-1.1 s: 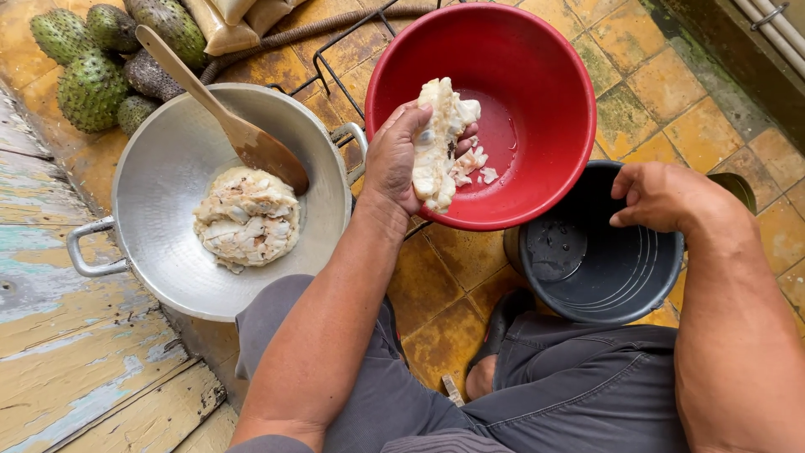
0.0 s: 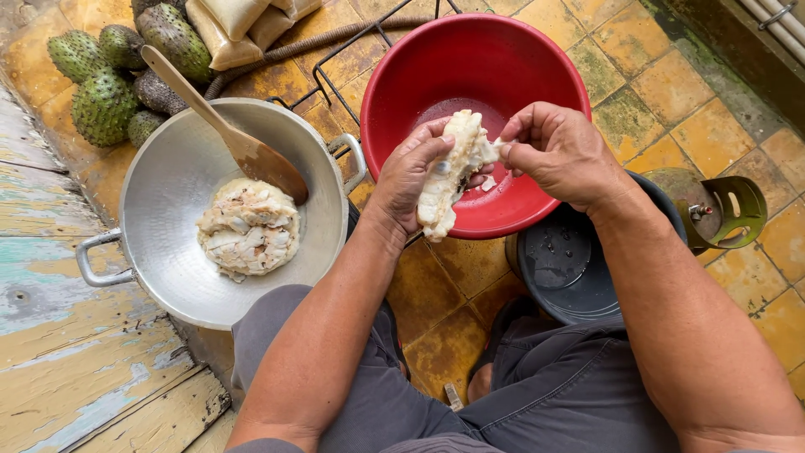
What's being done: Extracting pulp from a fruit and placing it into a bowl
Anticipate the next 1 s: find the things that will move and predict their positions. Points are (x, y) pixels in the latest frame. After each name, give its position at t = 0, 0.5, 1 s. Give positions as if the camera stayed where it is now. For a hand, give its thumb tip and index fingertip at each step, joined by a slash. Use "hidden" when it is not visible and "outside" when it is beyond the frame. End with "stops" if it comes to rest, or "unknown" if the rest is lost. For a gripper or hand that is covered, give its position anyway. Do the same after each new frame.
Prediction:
small white piece of pulp: (502, 150) (502, 147) (482, 141)
left hand: (448, 141)/(455, 123) (436, 130)/(440, 117) (444, 136)/(448, 124)
right hand: (512, 157)/(506, 137) (516, 141)/(508, 134) (480, 154)/(482, 138)

